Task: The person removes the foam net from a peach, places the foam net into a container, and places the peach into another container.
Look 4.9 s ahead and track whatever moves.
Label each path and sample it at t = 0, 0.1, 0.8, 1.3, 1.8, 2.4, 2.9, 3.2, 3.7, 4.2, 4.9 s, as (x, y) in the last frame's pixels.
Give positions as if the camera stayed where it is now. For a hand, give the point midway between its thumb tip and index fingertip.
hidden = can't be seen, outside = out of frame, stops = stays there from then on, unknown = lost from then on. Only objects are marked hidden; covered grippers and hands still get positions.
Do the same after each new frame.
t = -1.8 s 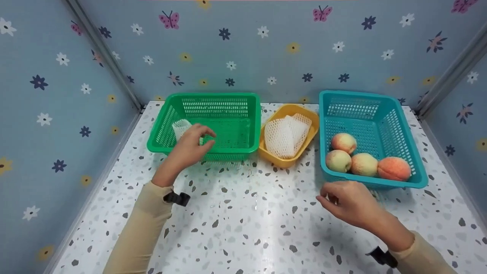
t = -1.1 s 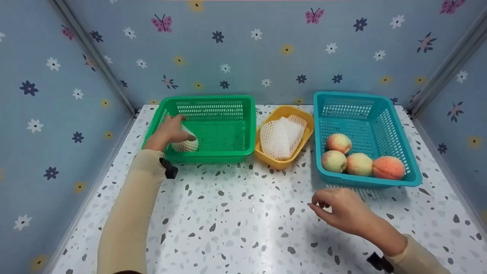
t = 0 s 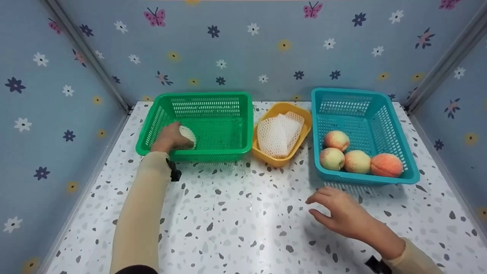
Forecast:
red-yellow peach: (184, 139) (184, 138) (190, 126) (203, 137) (223, 164) (252, 174) (270, 179) (274, 179) (275, 180) (280, 183) (278, 184)
white foam net sleeve: (185, 137) (185, 137) (190, 125) (204, 138) (223, 167) (253, 177) (271, 182) (276, 181) (277, 180) stops
left hand: (182, 130) (182, 130) (189, 122) (200, 134) (220, 160) (250, 171) (266, 175) (270, 174) (272, 171) (271, 165) (270, 170)

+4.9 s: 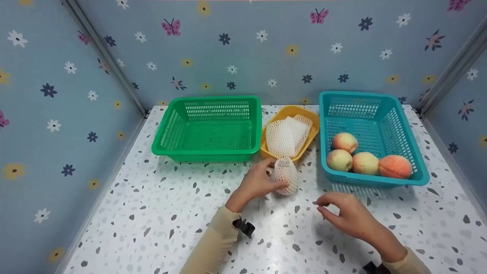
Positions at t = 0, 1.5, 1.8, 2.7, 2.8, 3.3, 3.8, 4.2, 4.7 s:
red-yellow peach: (285, 183) (284, 184) (284, 184) (284, 184) (285, 183) (292, 182) (296, 180) stops
white foam net sleeve: (285, 176) (283, 177) (283, 179) (286, 179) (286, 179) (295, 177) (304, 172) (311, 168) (310, 147)
left hand: (278, 170) (257, 201) (260, 202) (262, 187) (263, 185) (264, 177) (266, 179) (268, 178) (273, 184)
right hand: (311, 204) (273, 161) (277, 165) (286, 162) (288, 161) (299, 159) (312, 157) (319, 152) (317, 136)

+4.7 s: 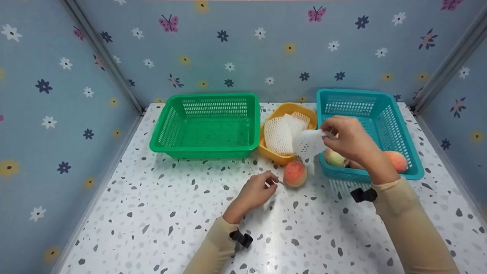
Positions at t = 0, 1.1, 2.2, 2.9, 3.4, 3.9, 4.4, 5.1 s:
white foam net sleeve: (309, 143) (303, 120) (298, 122) (294, 129) (291, 132) (288, 132) (288, 132) (291, 127)
right hand: (316, 132) (308, 104) (297, 107) (286, 136) (281, 132) (282, 134) (282, 133) (284, 128)

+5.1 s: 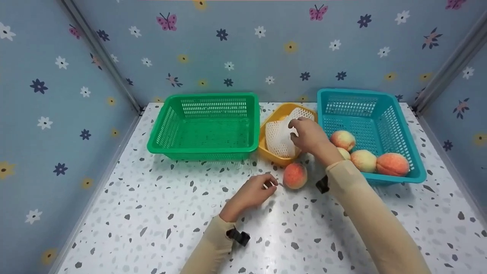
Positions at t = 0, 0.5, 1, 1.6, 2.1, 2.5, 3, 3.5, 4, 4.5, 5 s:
red-yellow peach: (295, 176) (295, 176) (295, 176) (295, 176) (295, 177) (299, 179) (329, 158) (368, 134) (369, 133) (369, 139) (367, 142)
left hand: (272, 182) (269, 182) (270, 180) (269, 181) (269, 179) (271, 179) (283, 190) (281, 195) (270, 199) (258, 199) (255, 198)
right hand: (284, 129) (290, 148) (298, 171) (286, 173) (284, 172) (289, 175) (320, 156) (358, 130) (358, 126) (358, 131) (360, 131)

